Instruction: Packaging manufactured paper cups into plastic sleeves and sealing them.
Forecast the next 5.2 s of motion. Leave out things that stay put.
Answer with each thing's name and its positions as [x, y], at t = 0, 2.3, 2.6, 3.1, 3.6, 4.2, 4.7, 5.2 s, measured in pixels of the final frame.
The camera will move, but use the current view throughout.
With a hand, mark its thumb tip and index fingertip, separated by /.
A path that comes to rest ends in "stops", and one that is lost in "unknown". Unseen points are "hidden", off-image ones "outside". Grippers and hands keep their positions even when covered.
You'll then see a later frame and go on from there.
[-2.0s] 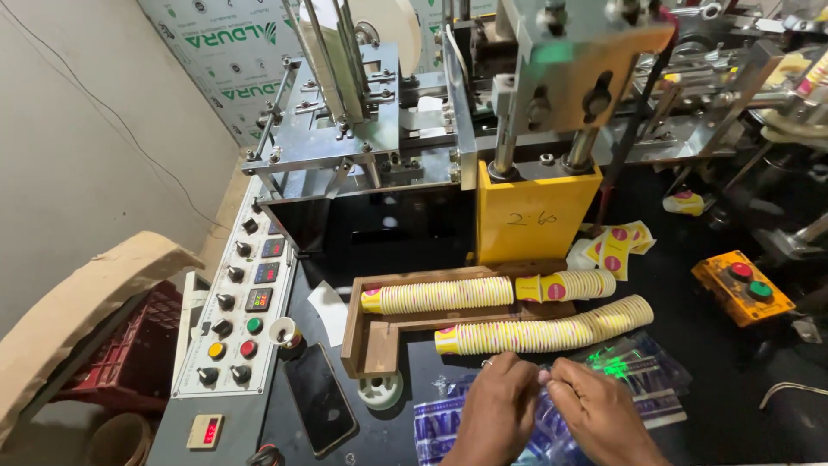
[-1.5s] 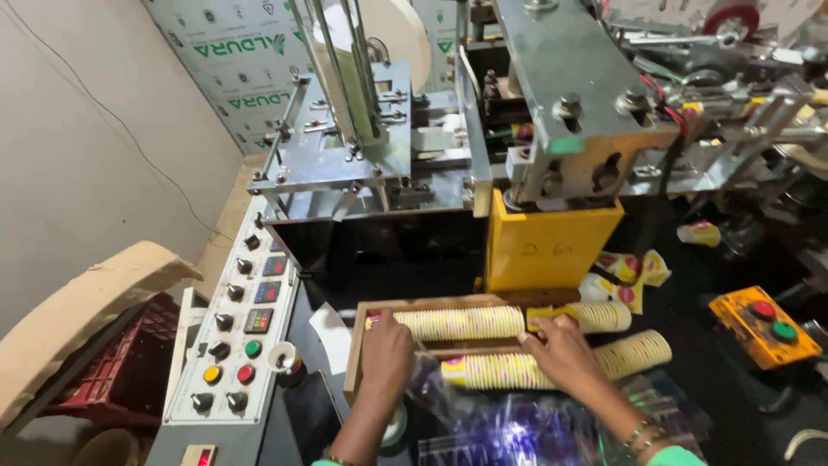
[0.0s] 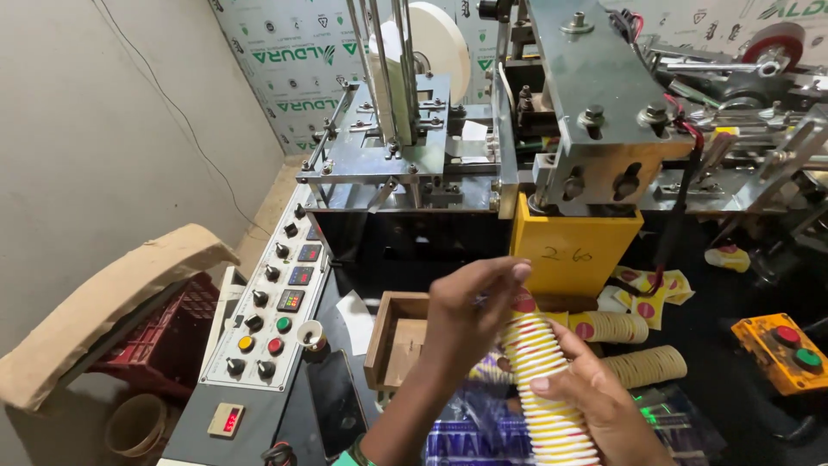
stack of yellow paper cups: [546, 386] outside [759, 438] [645, 448] [635, 454] [750, 442] hidden hidden
clear plastic sleeve with blue print: [485, 375] [688, 419] [715, 418] [610, 414] [614, 435] [719, 440] hidden hidden
left hand: [523, 275]/[522, 259] [673, 443]/[680, 416] [586, 362]/[597, 363] [628, 395]/[626, 369] [617, 391]/[635, 396] outside/[682, 417] [551, 438]/[553, 406] [550, 459]/[547, 443]

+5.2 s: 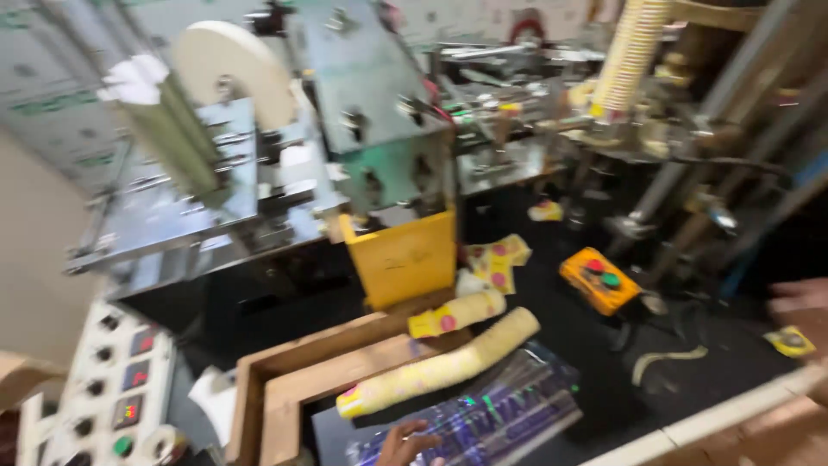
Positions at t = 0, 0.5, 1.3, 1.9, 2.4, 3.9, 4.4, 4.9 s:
long stack of yellow paper cups: [442, 370] [425, 369] [365, 335] [335, 339] [317, 358] stops
short stack of yellow paper cups: [455, 313] [383, 336] hidden hidden [454, 309] stops
clear plastic sleeve with blue print: hidden hidden hidden hidden [436, 409] [434, 430] [419, 401] [393, 376]
left hand: [439, 456]/[433, 441] [372, 429]/[355, 408] [341, 372]/[330, 363] [381, 333]/[375, 315] [388, 369]/[388, 356] outside [283, 458]/outside [264, 421]/[264, 408]
right hand: [708, 358]/[699, 309] [440, 334]/[448, 306] [479, 307]/[476, 292] [395, 343]/[391, 316] [465, 351]/[466, 325] [530, 377]/[525, 367] [520, 365]/[516, 354] [500, 356]/[501, 340]

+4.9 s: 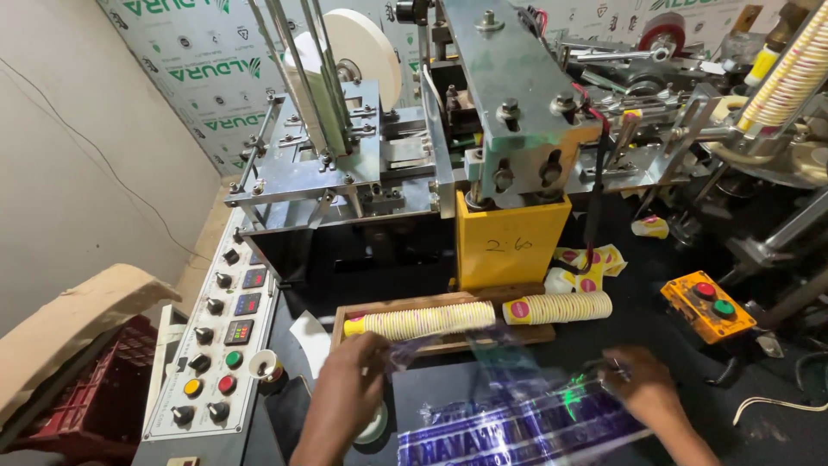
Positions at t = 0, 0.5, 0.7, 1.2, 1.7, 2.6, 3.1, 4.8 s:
long stack of yellow paper cups: [420, 320] [420, 320] [420, 320] [420, 320] [420, 320] [420, 320] [432, 319] [469, 371]
clear plastic sleeve with blue print: [492, 356] [489, 381] [484, 377] [511, 375] [524, 400] [499, 369] [430, 353] hidden
left hand: [385, 361]/[385, 350] [457, 366]/[467, 346] [444, 368]/[455, 342] [468, 354]/[461, 368] [530, 392]/[505, 397] [465, 350]/[468, 352] [383, 341]/[376, 327] [485, 325]/[485, 315]
right hand: [601, 368]/[603, 352] [505, 363]/[513, 306] [525, 360]/[510, 346] [554, 335]/[542, 332] [529, 370]/[533, 380] [486, 433]/[502, 437] [495, 323]/[502, 321] [497, 390]/[466, 312]

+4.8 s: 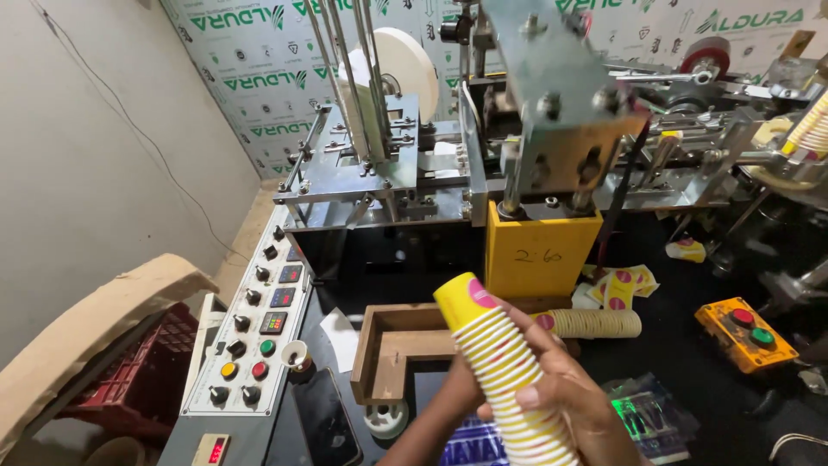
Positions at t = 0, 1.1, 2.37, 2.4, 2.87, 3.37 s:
long stack of yellow paper cups: [507, 375] [512, 411] [613, 407] [623, 406] [534, 359] [561, 412]
clear plastic sleeve with blue print: hidden [513, 410] [608, 396] [618, 398] [538, 348] [560, 402]
left hand: [518, 336]/[518, 326] [601, 451]/[590, 441] [543, 341]/[560, 342] [533, 334]/[551, 336] [554, 333]/[557, 332] [566, 358]/[568, 350]
right hand: [534, 396]/[503, 321] outside/[609, 435] [620, 313]/[605, 318] [599, 316]/[584, 322] [581, 341]/[576, 337] [628, 350]/[615, 339]

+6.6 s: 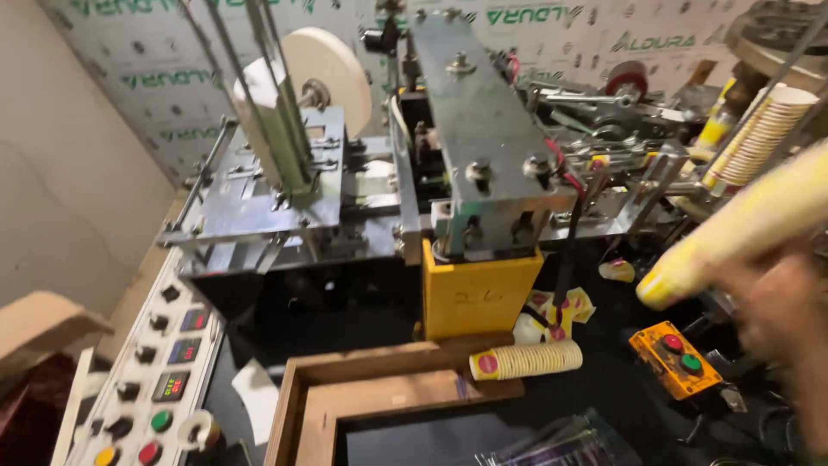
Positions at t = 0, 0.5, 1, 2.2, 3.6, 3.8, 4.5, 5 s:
short stack of yellow paper cups: [525, 360] [525, 360] [355, 408] [342, 407] [340, 433] stops
long stack of yellow paper cups: [744, 227] [665, 322] [522, 382] [472, 387] [471, 410] stops
right hand: [679, 291]/[725, 255] [589, 356]/[632, 331] [456, 381]/[453, 375] [520, 403]/[538, 369] outside outside outside outside

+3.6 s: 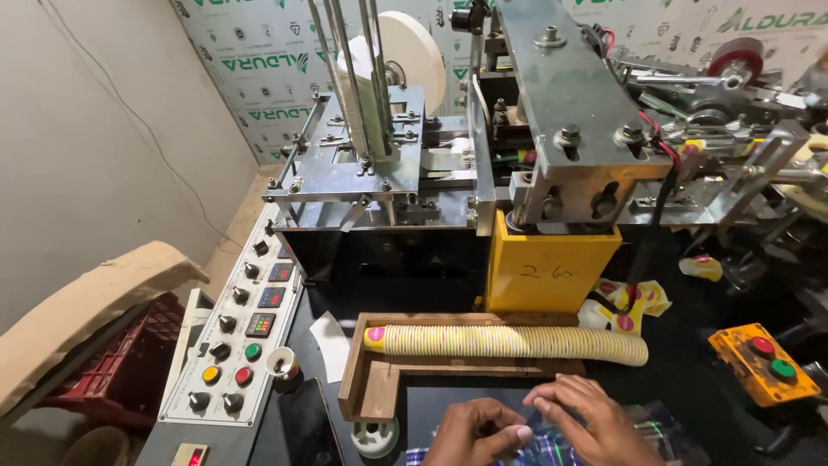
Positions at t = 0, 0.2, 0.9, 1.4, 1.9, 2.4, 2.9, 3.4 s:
short stack of yellow paper cups: [414, 340] [414, 340] [414, 340] [414, 340] [414, 340] [425, 318] stops
long stack of yellow paper cups: [537, 343] [537, 343] [537, 343] [537, 343] [537, 343] [532, 324] [519, 321] [519, 321]
clear plastic sleeve with blue print: [537, 443] [537, 443] [538, 462] [551, 433] [531, 444] [533, 396] stops
left hand: [527, 430]/[515, 433] [529, 435]/[516, 441] [532, 444]/[505, 461] [548, 436]/[541, 430] [503, 432]/[500, 434] [512, 376]/[508, 367] [506, 373]/[505, 367] [502, 376]/[500, 371]
right hand: [546, 408]/[535, 397] [538, 410]/[528, 395] [550, 434]/[546, 416] [567, 435]/[571, 445] [551, 388]/[556, 386] [534, 350]/[536, 327] [540, 345]/[535, 300] [540, 344]/[530, 309]

